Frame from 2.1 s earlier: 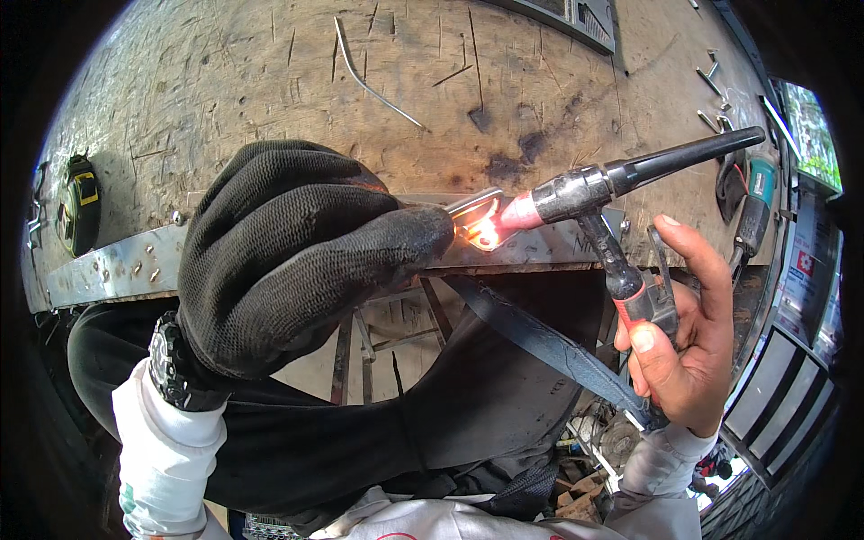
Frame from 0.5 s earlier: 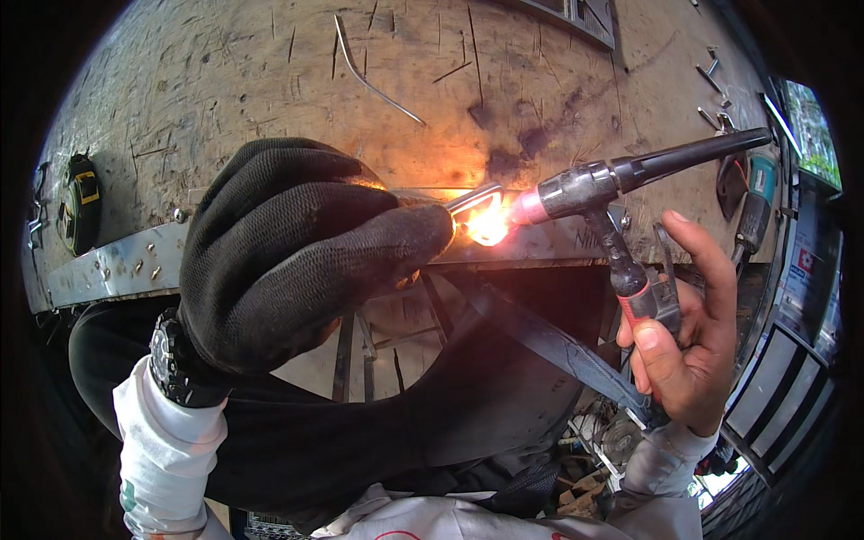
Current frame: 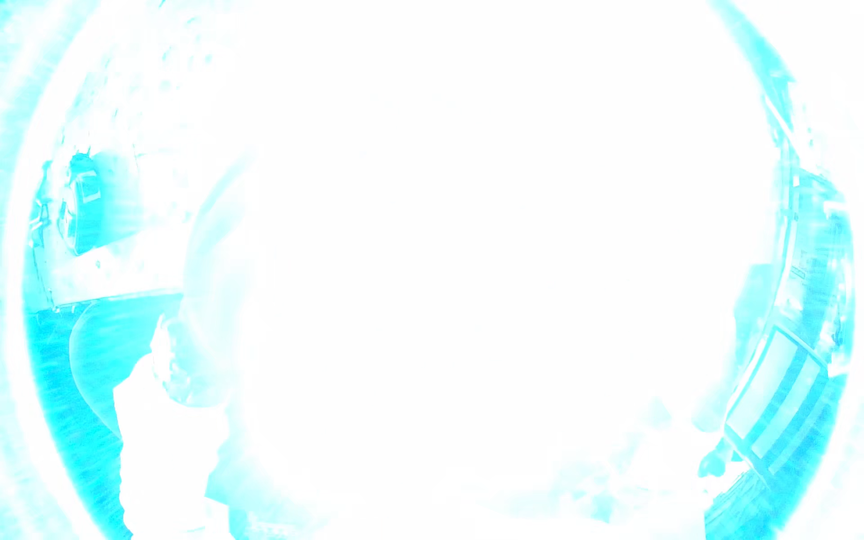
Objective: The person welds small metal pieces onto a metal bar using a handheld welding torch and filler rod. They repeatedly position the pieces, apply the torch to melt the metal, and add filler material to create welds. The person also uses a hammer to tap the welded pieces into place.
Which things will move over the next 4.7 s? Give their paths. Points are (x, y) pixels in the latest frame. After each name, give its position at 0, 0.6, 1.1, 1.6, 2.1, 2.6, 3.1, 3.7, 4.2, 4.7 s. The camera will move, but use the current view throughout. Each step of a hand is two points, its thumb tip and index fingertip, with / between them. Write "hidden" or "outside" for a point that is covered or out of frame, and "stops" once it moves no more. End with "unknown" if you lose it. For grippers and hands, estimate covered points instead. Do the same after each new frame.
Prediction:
TIG welding torch with red handle: (618, 261) (617, 263) (600, 268) (597, 280) (599, 279) (609, 275) (599, 277) (611, 277) (597, 278) (613, 279)
left hand: (313, 291)/(330, 232) (357, 208)/(396, 180) (343, 222)/(390, 190) (353, 237)/(397, 190) (341, 242)/(387, 204) (370, 242)/(414, 190) (359, 236)/(398, 196) (352, 239)/(390, 199) (384, 229)/(406, 181) (376, 248)/(399, 200)
right hand: (632, 319)/(653, 220) (631, 328)/(652, 234) (620, 331)/(645, 235) (604, 347)/(641, 262) (608, 347)/(651, 259) (615, 347)/(664, 250) (606, 350)/(652, 254) (613, 349)/(661, 253) (605, 346)/(647, 255) (616, 352)/(661, 255)

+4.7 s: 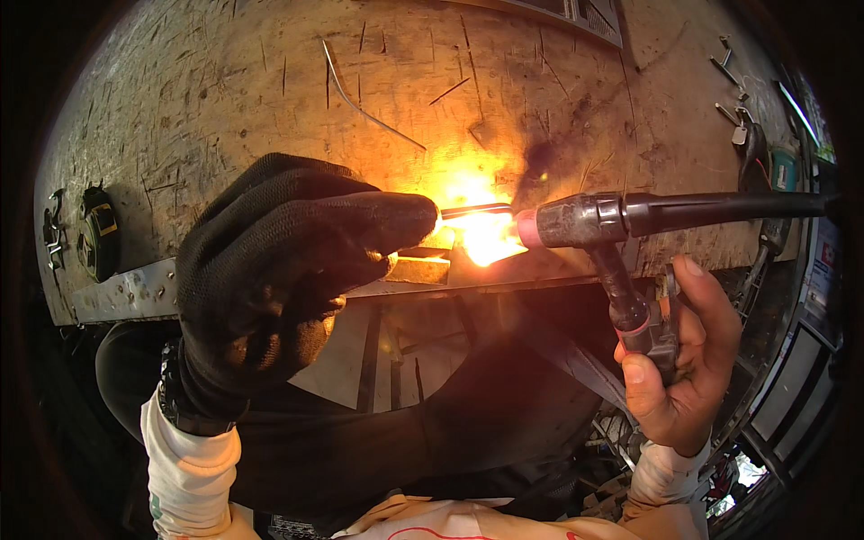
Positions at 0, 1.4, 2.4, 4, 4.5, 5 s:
TIG welding torch with red handle: (621, 293) (603, 296) (600, 298) (615, 302) (597, 298) (617, 289)
left hand: (369, 274)/(386, 228) (361, 266)/(384, 225) (354, 263)/(380, 223) (343, 269)/(379, 229) (339, 271)/(356, 243) (351, 267)/(374, 225)
right hand: (623, 370)/(672, 267) (609, 369)/(654, 273) (604, 369)/(646, 280) (610, 381)/(668, 279) (601, 370)/(646, 278) (616, 363)/(667, 260)

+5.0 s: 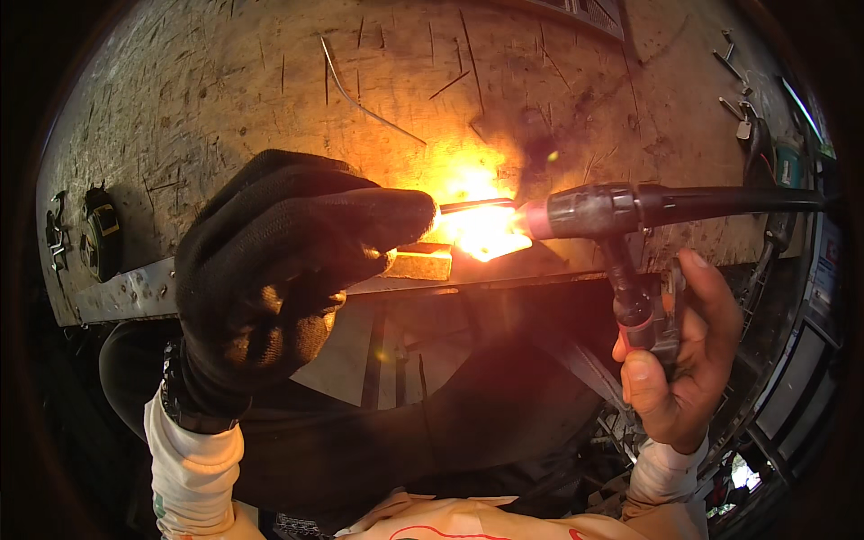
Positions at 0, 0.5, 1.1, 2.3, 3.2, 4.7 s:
TIG welding torch with red handle: (626, 288) (613, 291) (660, 315) (644, 299) (650, 303) (610, 309)
U-shaped bent steel rod: (474, 205) (476, 208) (459, 207) hidden (449, 234) (452, 226)
left hand: (359, 265)/(382, 222) (364, 258)/(396, 218) (373, 238)/(404, 185) (453, 170)/(438, 170) (370, 233)/(385, 180) (365, 273)/(403, 239)
right hand: (626, 362)/(676, 258) (618, 363)/(667, 261) (675, 358)/(641, 299) (637, 321)/(613, 332) (668, 330)/(638, 280) (597, 376)/(674, 283)

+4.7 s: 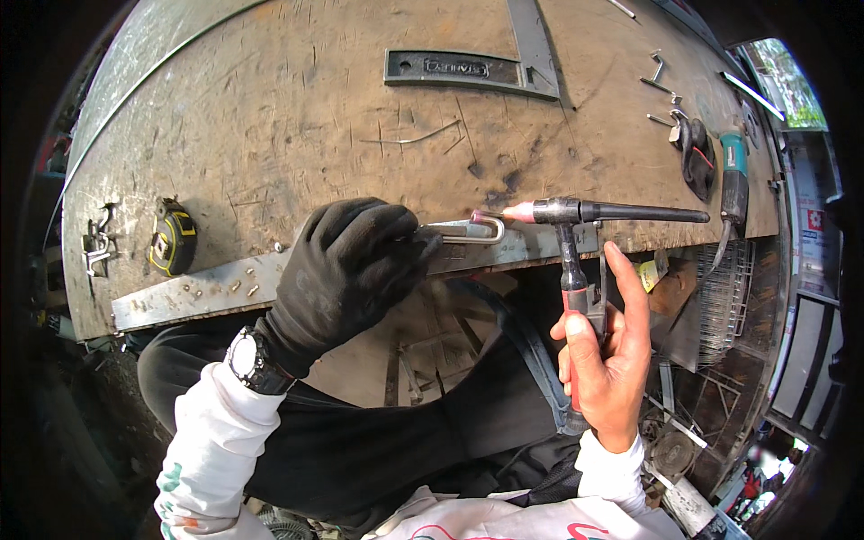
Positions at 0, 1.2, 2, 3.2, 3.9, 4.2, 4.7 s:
TIG welding torch with red handle: (572, 270) (562, 295) (555, 286) (693, 224) (652, 201) (683, 181) (693, 198)
U-shaped bent steel rod: (462, 232) hidden (462, 237) (445, 235) stops
left hand: (404, 271)/(433, 239) (402, 261)/(406, 249) (416, 258)/(423, 245) (449, 369)/(463, 359) (470, 308)/(476, 298) (472, 319)/(477, 310) (534, 353)/(534, 344)
right hand: (574, 316)/(615, 246) (544, 333)/(588, 273) (538, 335)/(592, 277) (705, 229)/(697, 195) (691, 177)/(678, 176) (677, 182)/(671, 180) (704, 195)/(685, 196)

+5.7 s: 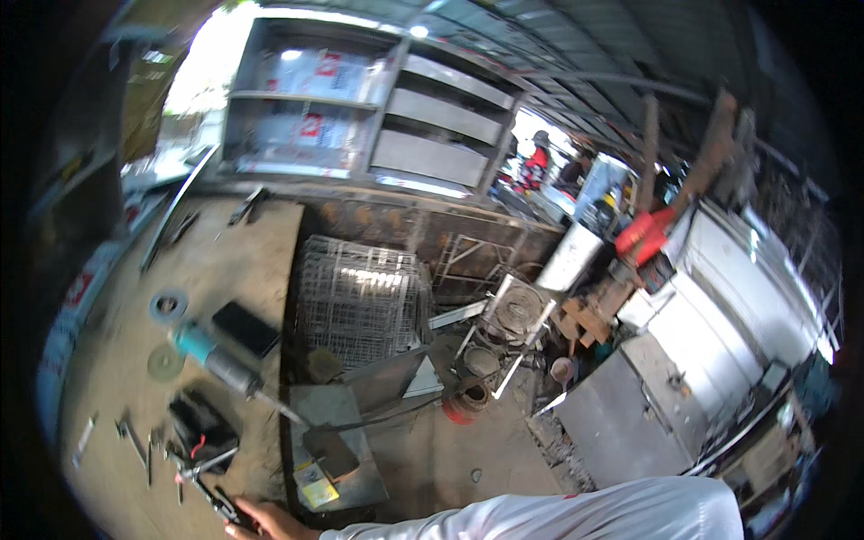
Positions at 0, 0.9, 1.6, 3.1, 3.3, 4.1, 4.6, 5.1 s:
TIG welding torch with red handle: (227, 510) (223, 474) (227, 472) outside outside outside outside outside
left hand: (303, 527)/(301, 524) outside unknown
right hand: (228, 525)/(230, 511) (212, 483)/(214, 474) (217, 478)/(216, 467) outside outside outside outside outside

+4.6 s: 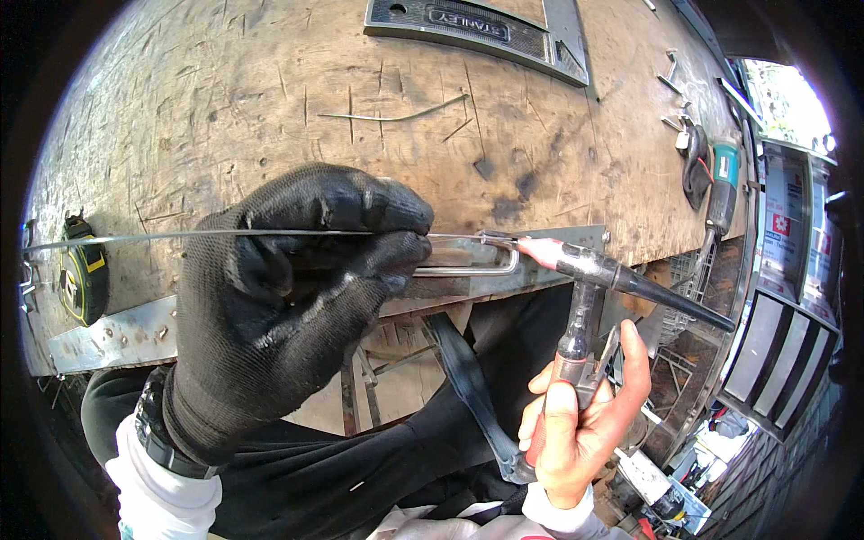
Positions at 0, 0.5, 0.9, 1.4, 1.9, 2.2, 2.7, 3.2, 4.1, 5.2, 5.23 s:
thin filler rod: (257, 232) (265, 231) (274, 234) (276, 232) (284, 234) stops
left hand: (387, 262)/(396, 223) (385, 256)/(398, 220) (387, 260)/(402, 220) (381, 253)/(400, 223) (378, 269)/(388, 212) (384, 255)/(398, 222) (381, 292)/(376, 226) (388, 255)/(400, 220) (377, 261)/(393, 213) (373, 284)/(381, 211) (372, 284)/(378, 207)
right hand: (553, 389)/(622, 328) (544, 387)/(621, 333) (552, 388)/(624, 328) (546, 388)/(617, 326) (547, 392)/(613, 335) (543, 386)/(612, 328) (557, 382)/(624, 323) (554, 378)/(623, 320) (553, 385)/(622, 323) (499, 389)/(522, 379) (523, 383)/(568, 350)

